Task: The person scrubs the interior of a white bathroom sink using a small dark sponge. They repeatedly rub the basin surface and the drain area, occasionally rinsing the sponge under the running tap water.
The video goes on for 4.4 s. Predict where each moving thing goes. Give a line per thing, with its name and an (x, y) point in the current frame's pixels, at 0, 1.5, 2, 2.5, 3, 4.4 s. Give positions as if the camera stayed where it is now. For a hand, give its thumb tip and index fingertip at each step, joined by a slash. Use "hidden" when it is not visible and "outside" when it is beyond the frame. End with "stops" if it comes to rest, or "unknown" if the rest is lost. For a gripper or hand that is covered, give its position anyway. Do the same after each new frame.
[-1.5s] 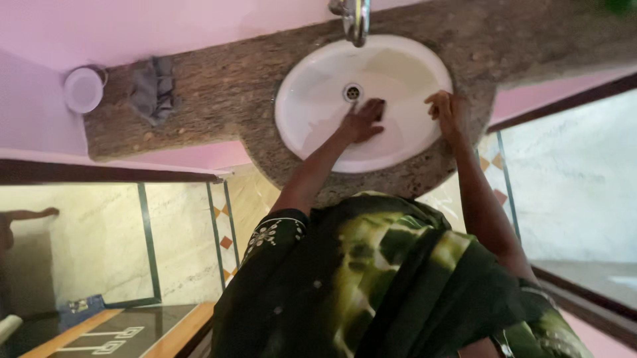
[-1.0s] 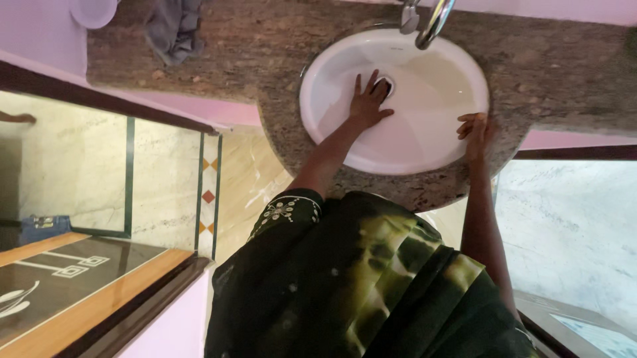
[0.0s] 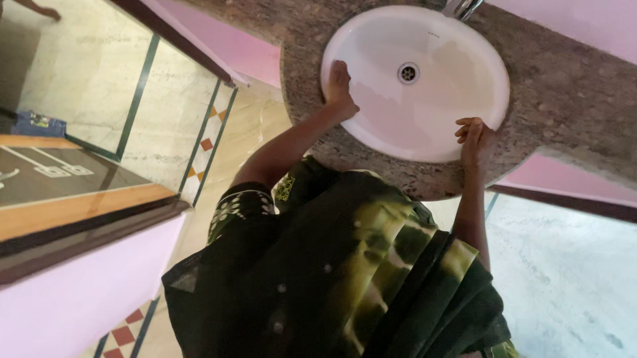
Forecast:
small dark sponge: hidden (358, 76) (377, 117) (379, 34) (410, 105) (437, 118)
left hand: (361, 116)/(348, 78) (382, 100)/(369, 73) (395, 125)/(379, 109) (387, 77)/(381, 34) (426, 134)/(421, 107) (440, 144)/(446, 122)
right hand: (479, 117)/(459, 124) (495, 121)/(465, 123) (483, 113)/(457, 118) (471, 108)/(451, 115) (482, 112)/(461, 116) (489, 116)/(462, 116)

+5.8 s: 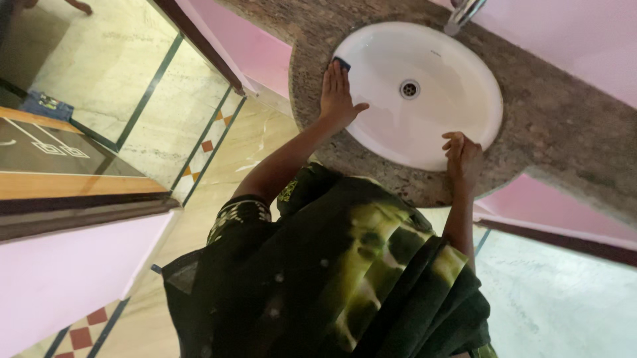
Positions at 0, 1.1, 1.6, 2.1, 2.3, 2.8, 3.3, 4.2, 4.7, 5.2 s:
small dark sponge: (340, 66) (485, 75) (464, 153) (412, 156) (444, 160) (463, 126) (400, 61) (334, 88) (352, 73) (367, 60)
left hand: (369, 105)/(343, 67) (461, 118)/(485, 76) (445, 173)/(469, 157) (405, 165)/(416, 155) (436, 172)/(448, 163) (456, 153)/(471, 129) (395, 87)/(399, 58) (365, 129)/(341, 91) (369, 91)/(353, 53) (372, 96)/(371, 60)
right hand: (457, 131)/(444, 138) (518, 144)/(484, 134) (541, 156)/(511, 141) (539, 148)/(503, 141) (537, 147)/(504, 135) (535, 147)/(503, 136) (535, 142)/(502, 132) (517, 140)/(485, 126) (502, 122)/(472, 114) (500, 126)/(471, 122)

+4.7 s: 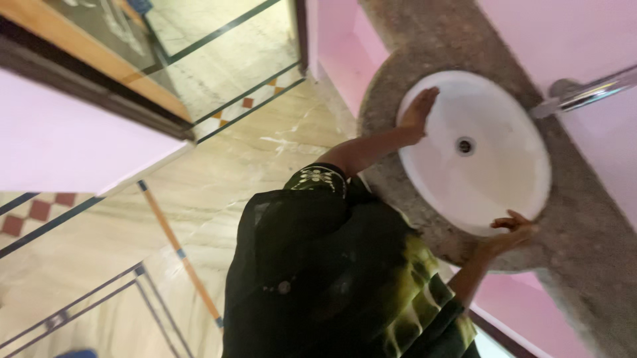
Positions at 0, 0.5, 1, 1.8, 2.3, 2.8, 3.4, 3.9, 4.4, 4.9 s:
small dark sponge: (427, 114) (444, 109) (465, 222) (447, 169) (458, 209) (490, 170) (515, 237) (533, 193) (435, 189) (477, 94)
left hand: (431, 137)/(437, 97) (429, 142)/(447, 111) (458, 238)/(469, 225) (437, 196)/(449, 169) (440, 216)/(458, 209) (471, 198)/(497, 177) (499, 252)/(517, 245) (552, 209)/(542, 180) (429, 204)/(435, 195) (456, 134)/(477, 92)
right hand: (540, 232)/(514, 209) (537, 235)/(509, 215) (536, 251)/(511, 226) (510, 244)/(489, 230) (525, 260)/(501, 247) (529, 260)/(509, 243) (544, 259)/(519, 244) (551, 263)/(524, 247) (549, 260)/(522, 241) (546, 256)/(519, 239)

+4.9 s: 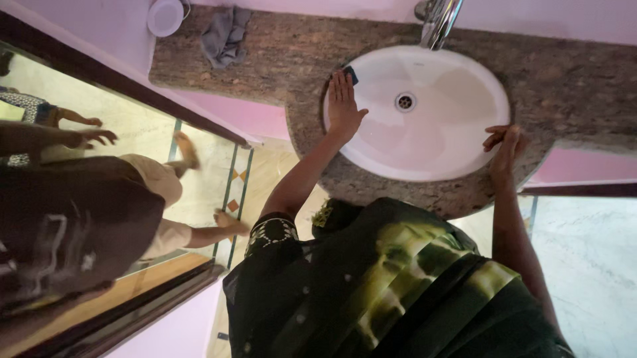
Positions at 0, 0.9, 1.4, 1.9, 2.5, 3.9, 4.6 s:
small dark sponge: (349, 77) (496, 90) (473, 164) (450, 140) (373, 93) (327, 98) (398, 33)
left hand: (368, 111)/(348, 76) (470, 122)/(501, 95) (459, 173)/(476, 159) (447, 156)/(453, 136) (365, 113)/(366, 88) (371, 112)/(330, 87) (416, 74)/(398, 31)
right hand: (520, 128)/(491, 132) (561, 134)/(531, 132) (550, 129)/(522, 130) (539, 125)/(510, 128) (533, 122)/(502, 123) (518, 114)/(487, 118) (502, 102)/(476, 108)

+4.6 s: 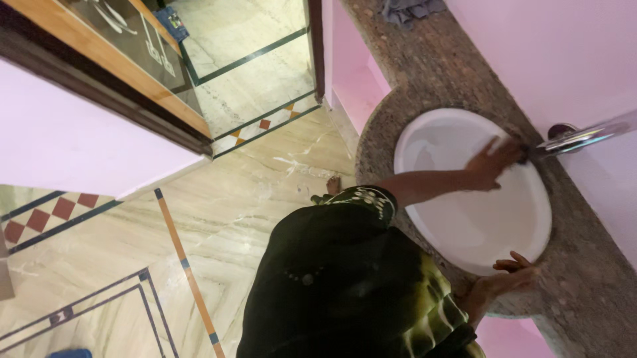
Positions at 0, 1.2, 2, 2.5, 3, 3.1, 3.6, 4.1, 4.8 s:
small dark sponge: (521, 153) (456, 168) (457, 162) (490, 197) (435, 218) (422, 175) (465, 244) (449, 152) (464, 248)
left hand: (497, 190)/(522, 153) (445, 195)/(455, 163) (443, 185)/(461, 160) (488, 224)/(486, 188) (431, 228)/(438, 217) (415, 190)/(423, 175) (458, 254)/(462, 235) (435, 175)/(451, 144) (455, 255)/(464, 241)
right hand: (540, 270)/(514, 254) (543, 282)/(517, 264) (545, 279)/(518, 261) (541, 275)/(517, 260) (538, 276)/(513, 259) (537, 277)/(512, 260) (532, 271)/(507, 256) (528, 267)/(503, 254) (521, 267)/(498, 254)

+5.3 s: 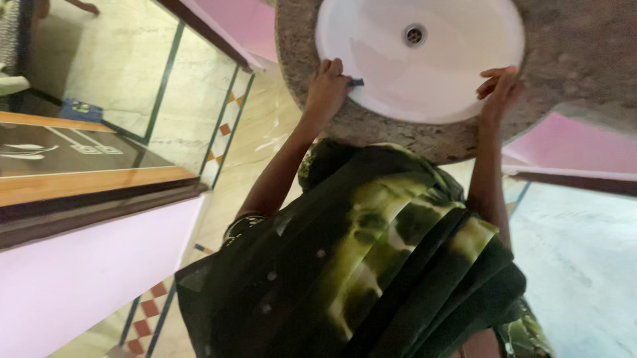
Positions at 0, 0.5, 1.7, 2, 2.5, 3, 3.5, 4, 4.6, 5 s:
small dark sponge: (353, 83) (405, 125) (481, 118) (518, 89) (532, 48) outside outside (345, 64) outside outside
left hand: (351, 91)/(351, 85) (391, 131)/(393, 124) (459, 126)/(471, 115) (495, 106)/(515, 86) (502, 56)/(520, 39) (437, 1)/outside (345, 12)/outside (355, 86)/(333, 78) (390, 17)/outside (403, 20)/outside
right hand: (515, 70)/(486, 77) (512, 84)/(486, 86) (568, 102)/(532, 95) (570, 102)/(534, 92) (568, 102)/(530, 93) (564, 99)/(527, 91) (551, 84)/(517, 80) (544, 73)/(509, 75) (560, 86)/(528, 84) (518, 67)/(492, 71)

